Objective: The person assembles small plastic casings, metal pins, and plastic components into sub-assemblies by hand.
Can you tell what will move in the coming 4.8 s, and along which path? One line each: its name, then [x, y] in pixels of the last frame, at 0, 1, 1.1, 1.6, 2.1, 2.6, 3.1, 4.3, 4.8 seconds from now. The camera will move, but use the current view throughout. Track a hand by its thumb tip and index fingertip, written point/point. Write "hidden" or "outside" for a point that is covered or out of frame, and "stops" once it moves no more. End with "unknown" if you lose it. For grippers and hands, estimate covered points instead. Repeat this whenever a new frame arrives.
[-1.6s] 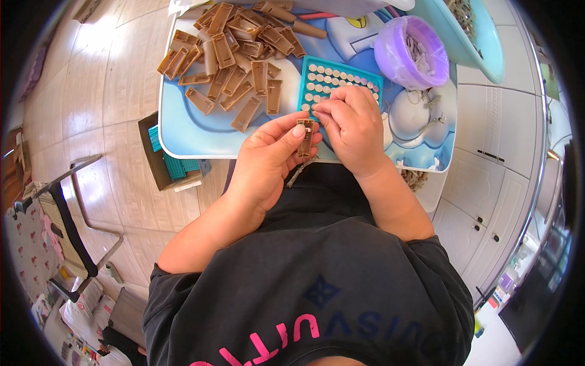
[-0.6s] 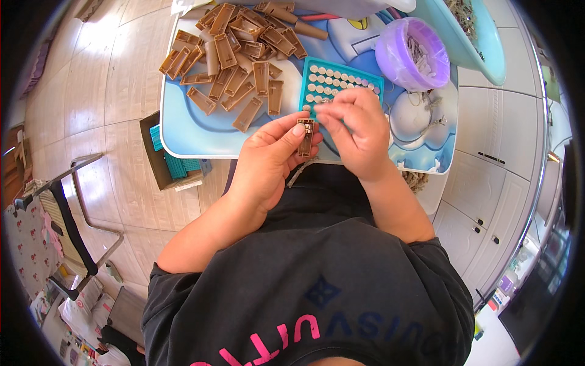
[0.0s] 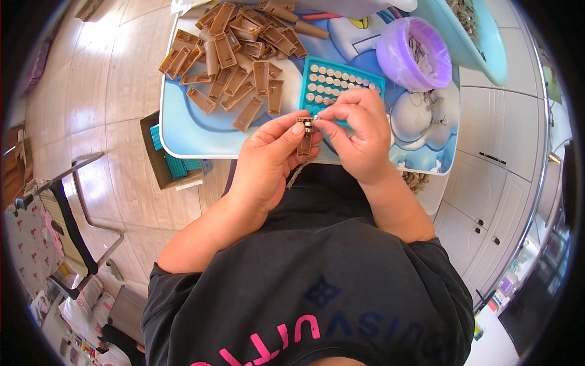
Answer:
brown plastic casing half with LED wire: [304, 136] [300, 133] [297, 133] [296, 135] [260, 150] [265, 142] [261, 133] [265, 143] [262, 130]
left hand: [298, 123]/[307, 115] [295, 113]/[305, 111] [294, 114]/[304, 112] [292, 119]/[303, 114] [261, 137]/[271, 130] [268, 128]/[276, 122] [265, 119]/[273, 113] [268, 132]/[274, 125] [262, 117]/[271, 111]
right hand: [322, 121]/[332, 115] [328, 126]/[326, 111] [342, 127]/[341, 110] [355, 147]/[363, 130] [369, 139]/[392, 119] [367, 136]/[390, 115] [364, 131]/[387, 111] [385, 134]/[393, 115] [399, 128]/[404, 114]

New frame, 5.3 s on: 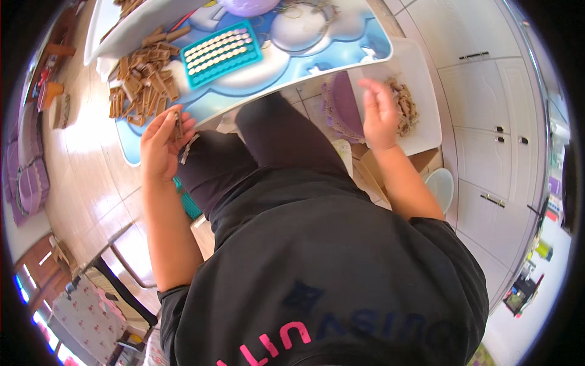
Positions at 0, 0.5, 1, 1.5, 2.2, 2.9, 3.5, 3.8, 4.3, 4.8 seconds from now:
brown plastic casing half with LED wire: [176, 126] [173, 127] [173, 130] [141, 197] [196, 142] [202, 108] [178, 78] [163, 76] [159, 85] [160, 83]
left hand: [171, 114]/[179, 107] [165, 114]/[174, 107] [162, 125]/[171, 113] [134, 193]/[137, 179] [187, 130]/[199, 125] [156, 137]/[177, 127] [232, 173]/[229, 173] [234, 177]/[235, 179] [230, 185]/[236, 186] [234, 169]/[236, 170]
right hand: [366, 94]/[361, 86] [340, 148]/[336, 148] [337, 74]/[325, 78] [314, 79]/[301, 89] [207, 158]/[185, 121] [210, 132]/[193, 91] [182, 117]/[178, 57] [178, 124]/[155, 59] [171, 128]/[151, 64] [175, 126]/[151, 65]

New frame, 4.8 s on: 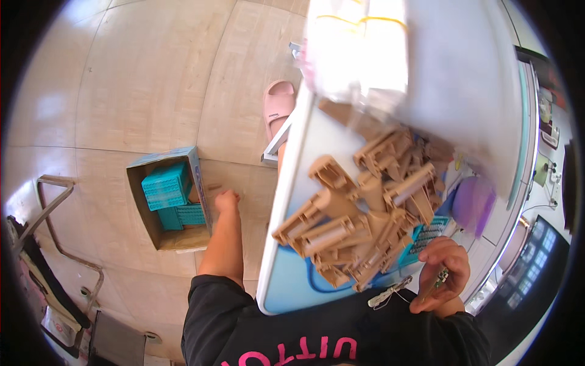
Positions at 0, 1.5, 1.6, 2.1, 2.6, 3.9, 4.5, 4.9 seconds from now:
brown plastic casing half with LED wire: [433, 285] [421, 276] [423, 277] [406, 285] [391, 279] [391, 275] [383, 285] [386, 289]
brown plastic casing cover: [402, 267] [402, 267] [402, 267] [402, 267] [402, 267] [402, 267] [402, 267] [415, 266]
silver button battery: hidden [425, 270] [427, 273] [410, 280] [396, 273] hidden hidden hidden
silver button battery: hidden [444, 246] [444, 246] [444, 246] [439, 242] [405, 276] hidden hidden
left hand: [234, 190]/[233, 190] [400, 258]/[412, 253] [405, 257]/[420, 251] [406, 282]/[408, 268] [397, 280]/[397, 257] [397, 270]/[400, 256] [395, 271]/[396, 267] [396, 278]/[399, 271]
right hand: [398, 311]/[448, 260] [404, 289]/[432, 264] [407, 290]/[436, 265] [394, 300]/[424, 279] [434, 246]/[441, 242] [403, 272]/[411, 272] [388, 266]/[418, 250] [398, 264]/[431, 246]

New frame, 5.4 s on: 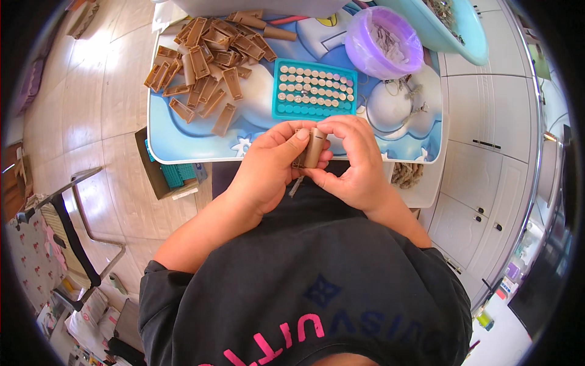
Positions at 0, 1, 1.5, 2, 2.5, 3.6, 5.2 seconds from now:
brown plastic casing half with LED wire: [300, 152] [306, 148] [314, 148] [330, 153] [318, 158] [321, 164] [323, 150]
brown plastic casing cover: [314, 148] [310, 145] [317, 147] [334, 151] [321, 158] [322, 165] [324, 150]
small clear plastic tab: hidden hidden hidden hidden hidden [403, 33] [333, 138]
left hand: [305, 127]/[319, 128] [314, 137]/[322, 124] [322, 157]/[315, 115] [326, 170]/[322, 150] [318, 144]/[329, 145] [319, 148]/[332, 144] [309, 129]/[335, 127]
right hand: [312, 168]/[324, 128] [307, 171]/[319, 129] [321, 158]/[330, 125] [350, 151]/[339, 139] [339, 148]/[334, 129] [409, 30]/[405, 31] [336, 141]/[339, 131]

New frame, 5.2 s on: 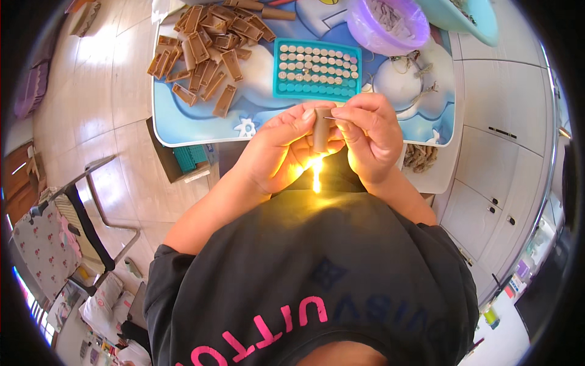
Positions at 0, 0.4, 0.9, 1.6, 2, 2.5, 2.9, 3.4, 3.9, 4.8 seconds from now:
brown plastic casing half with LED wire: [321, 130] [328, 132] [330, 137] [328, 136] [332, 118] [467, 150] hidden hidden hidden hidden
brown plastic casing cover: [322, 130] [329, 132] [331, 137] [329, 136] [333, 118] [467, 149] hidden hidden hidden hidden
brown plastic casing half: hidden hidden hidden hidden hidden hidden hidden [299, 158] [329, 191] [321, 140]
LED wire string with small contact board: hidden hidden hidden hidden hidden hidden hidden [427, 89] [467, 88] [354, 136]
left hand: [305, 109]/[334, 106] [315, 111]/[338, 110] [321, 114]/[338, 115] [318, 114]/[330, 119] [314, 103]/[323, 104] [249, 53]/[247, 37] [249, 37]/[241, 13] [288, 174]/[307, 139] [324, 203]/[349, 177] [352, 143]/[342, 146]
right hand: [334, 121]/[335, 110] [340, 117]/[344, 111] [341, 123]/[348, 122] [335, 118]/[342, 117] [330, 134]/[348, 109] [456, 151]/[460, 140] [437, 160]/[439, 162] [439, 105]/[444, 96] [459, 89]/[464, 84] [361, 144]/[357, 124]

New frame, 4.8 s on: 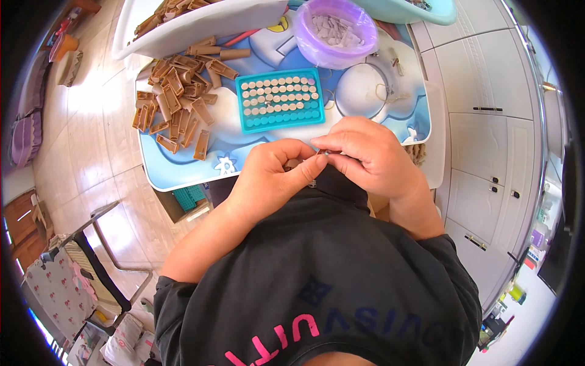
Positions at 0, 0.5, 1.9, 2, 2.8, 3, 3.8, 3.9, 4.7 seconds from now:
brown plastic casing half: [292, 164] [291, 163] [293, 151] [293, 149] [274, 132] [271, 133] [284, 151] [282, 153] [281, 146]
LED wire string with small contact board: [323, 153] [311, 147] [284, 182] [284, 182] [282, 165] [288, 173] [287, 185] [279, 189] [285, 180]
silver button battery: hidden hidden [299, 105] [299, 105] [299, 105] [299, 105] [299, 105] [299, 105] [284, 132]
left hand: [322, 160]/[315, 165] [312, 159]/[309, 157] [283, 134]/[296, 121] [281, 134]/[295, 120] [269, 128]/[260, 106] [262, 125]/[257, 106] [273, 139]/[278, 122] [274, 141]/[280, 124] [270, 135]/[275, 125]
right hand: [331, 159]/[321, 142] [325, 153]/[318, 135] [304, 145]/[306, 134] [302, 151]/[305, 139] [285, 165]/[300, 117] [293, 161]/[303, 127] [294, 156]/[293, 146] [294, 154]/[292, 145] [294, 132]/[299, 126]

